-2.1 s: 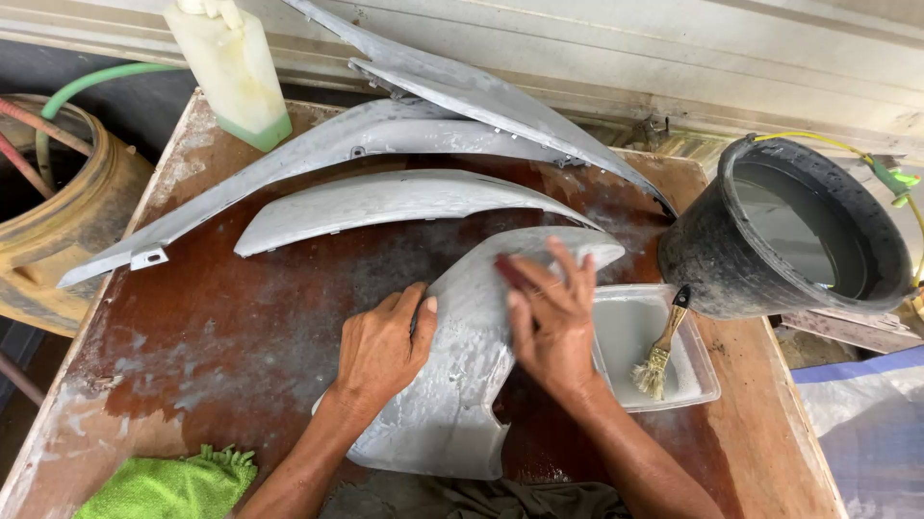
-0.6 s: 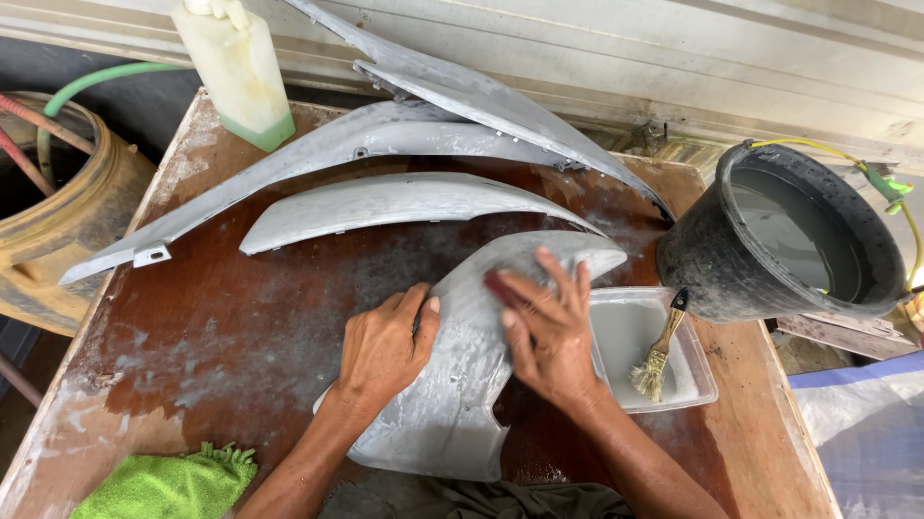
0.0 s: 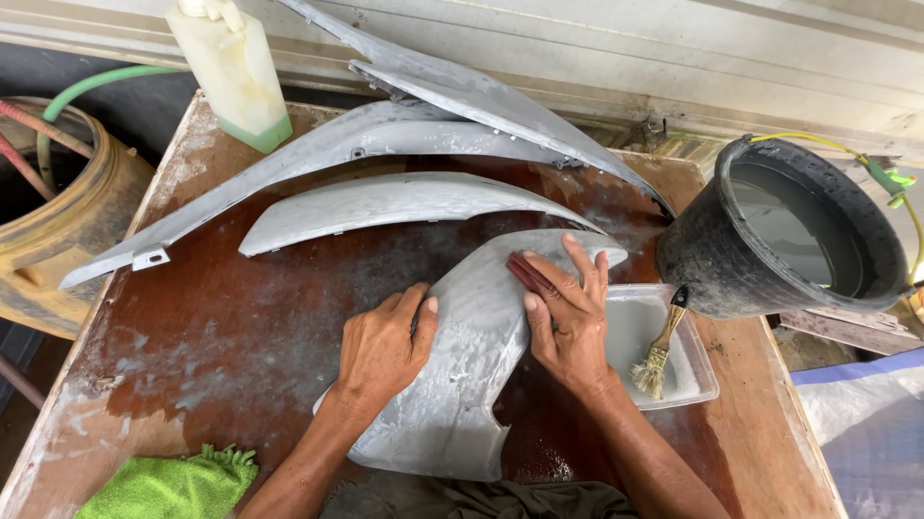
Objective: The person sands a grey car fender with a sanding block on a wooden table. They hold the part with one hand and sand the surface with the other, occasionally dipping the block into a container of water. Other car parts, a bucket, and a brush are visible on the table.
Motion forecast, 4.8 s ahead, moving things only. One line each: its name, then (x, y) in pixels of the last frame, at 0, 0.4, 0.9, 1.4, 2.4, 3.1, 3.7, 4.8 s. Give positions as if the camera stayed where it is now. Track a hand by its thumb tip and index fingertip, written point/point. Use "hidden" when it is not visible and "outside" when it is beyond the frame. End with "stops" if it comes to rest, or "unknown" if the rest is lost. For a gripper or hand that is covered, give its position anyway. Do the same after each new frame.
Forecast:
dark red sanding block: (528, 274) (529, 277) (517, 301) (503, 331) (514, 325) (516, 325) (532, 302) (537, 289)
right hand: (525, 295)/(516, 270) (528, 300)/(518, 272) (520, 321)/(506, 299) (506, 350)/(494, 326) (523, 345)/(506, 317) (523, 345)/(506, 319) (532, 319)/(520, 296) (540, 304)/(527, 282)

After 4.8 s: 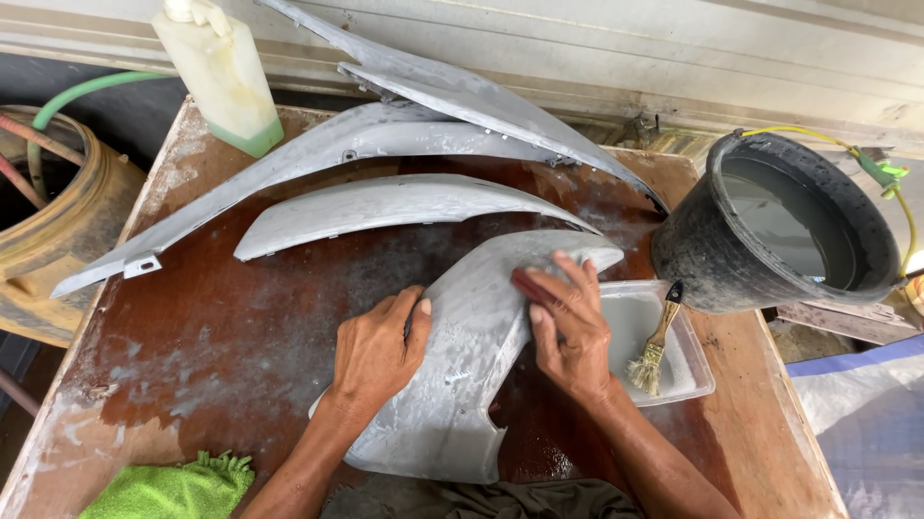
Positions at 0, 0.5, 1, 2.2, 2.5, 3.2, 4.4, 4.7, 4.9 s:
dark red sanding block: (531, 287) (535, 283) (517, 307) (594, 287) (582, 294) (603, 299) (608, 294) (529, 306) (509, 328)
left hand: (424, 305)/(420, 293) (423, 305)/(419, 292) (423, 305)/(419, 293) (449, 312)/(436, 258) (511, 345)/(506, 290) (556, 402)/(553, 351) (579, 345)/(572, 320) (457, 308)/(455, 271) (435, 310)/(424, 277)
right hand: (535, 302)/(522, 281) (536, 300)/(525, 278) (520, 326)/(507, 302) (592, 306)/(582, 283) (578, 313)/(569, 290) (602, 313)/(592, 299) (603, 312)/(596, 300) (531, 328)/(521, 305) (506, 350)/(498, 325)

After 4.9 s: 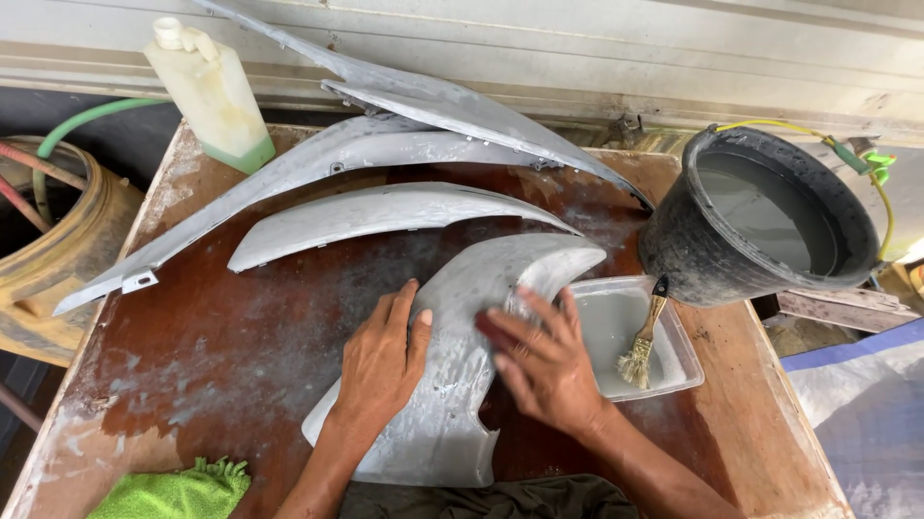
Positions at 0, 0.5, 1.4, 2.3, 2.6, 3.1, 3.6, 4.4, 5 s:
dark red sanding block: (497, 330) (482, 335) (499, 291) (462, 296) (455, 302) (473, 285) (524, 261) (504, 271) (481, 283)
right hand: (494, 352)/(486, 329) (485, 352)/(476, 334) (497, 307)/(492, 291) (461, 311)/(459, 299) (454, 318)/(453, 306) (471, 299)/(467, 284) (519, 276)/(513, 259) (501, 283)/(496, 269) (478, 301)/(472, 281)

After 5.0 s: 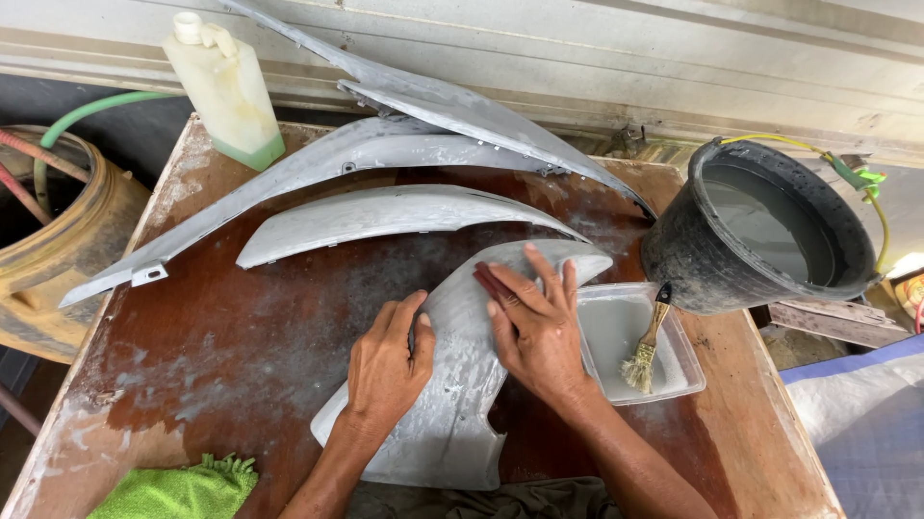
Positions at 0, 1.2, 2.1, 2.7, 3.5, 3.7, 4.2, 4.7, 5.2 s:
dark red sanding block: (494, 284) (504, 279) (528, 278) (528, 296) (537, 287) (535, 285) (521, 300) (528, 282) (505, 303)
right hand: (491, 301)/(484, 282) (503, 293)/(495, 275) (528, 291)/(517, 275) (526, 309)/(515, 294) (541, 298)/(529, 283) (535, 301)/(523, 287) (521, 312)/(511, 301) (528, 294)/(518, 285) (506, 316)/(497, 301)

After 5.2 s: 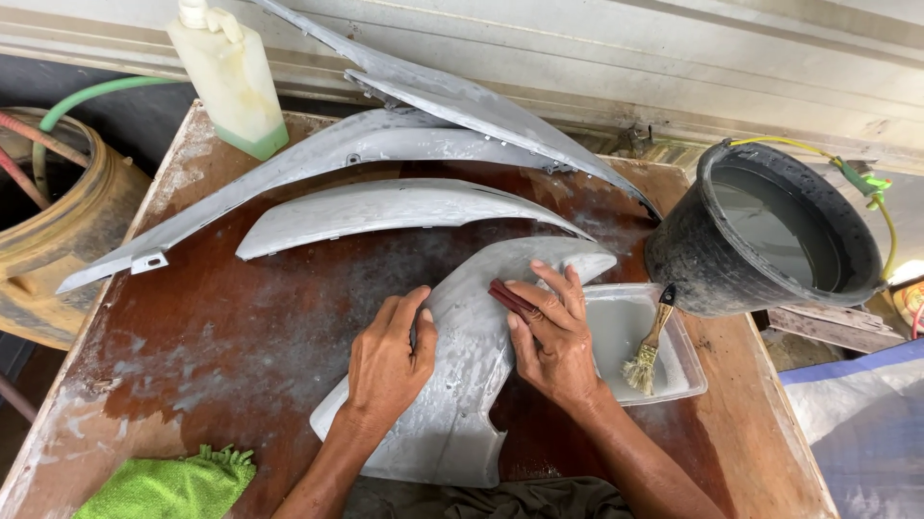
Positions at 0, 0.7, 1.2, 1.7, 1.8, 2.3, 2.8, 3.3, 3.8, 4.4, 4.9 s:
dark red sanding block: (510, 298) (507, 288) (500, 282) (510, 272) (493, 283) (510, 269) (487, 290) (511, 270) (573, 270) (581, 271) (558, 279)
left hand: (422, 314)/(426, 290) (422, 316)/(428, 293) (422, 317)/(427, 294) (421, 316)/(427, 292) (421, 317)/(427, 293) (423, 317)/(426, 295) (420, 317)/(426, 293) (423, 317)/(429, 293) (424, 314)/(427, 288) (508, 318)/(491, 262) (512, 313)/(493, 261)
right hand: (510, 311)/(501, 296) (508, 297)/(497, 289) (500, 293)/(492, 286) (505, 285)/(498, 275) (495, 293)/(486, 287) (509, 282)/(500, 272) (485, 305)/(476, 286) (509, 284)/(501, 271) (572, 282)/(556, 261) (573, 290)/(567, 267) (555, 292)/(543, 272)

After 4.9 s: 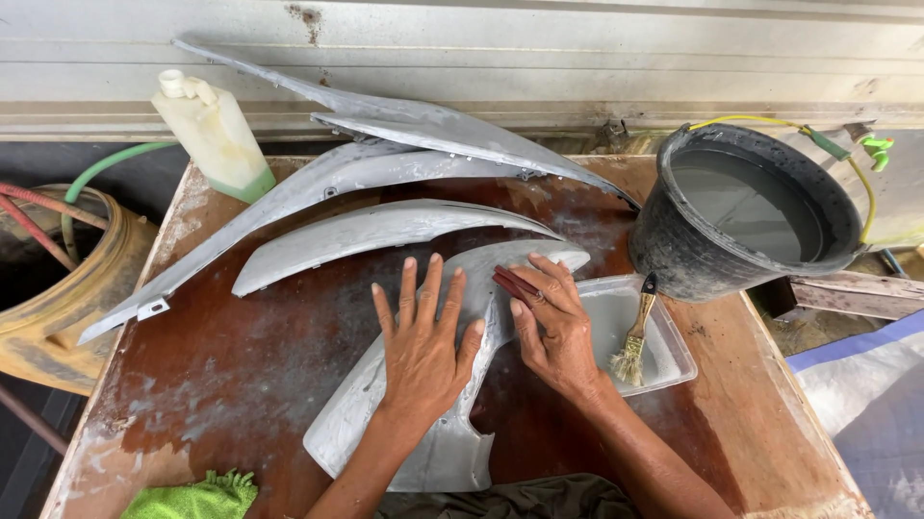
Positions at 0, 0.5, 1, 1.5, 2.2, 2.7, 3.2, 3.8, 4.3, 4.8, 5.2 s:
dark red sanding block: (515, 285) (487, 313) (477, 337) (492, 318) (491, 327) (484, 337) (480, 350) (499, 304) (481, 313) (475, 303) (479, 288)
left hand: (481, 322)/(459, 274) (448, 344)/(419, 296) (439, 345)/(417, 297) stops
right hand: (514, 298)/(502, 280) (489, 331)/(478, 319) (479, 352)/(472, 349) (494, 334)/(484, 319) (494, 344)/(484, 330) (484, 353)/(479, 349) (482, 359)/(473, 352) (502, 320)/(490, 300) (482, 333)/(472, 318) (477, 319)/(469, 307) (478, 309)/(472, 284)

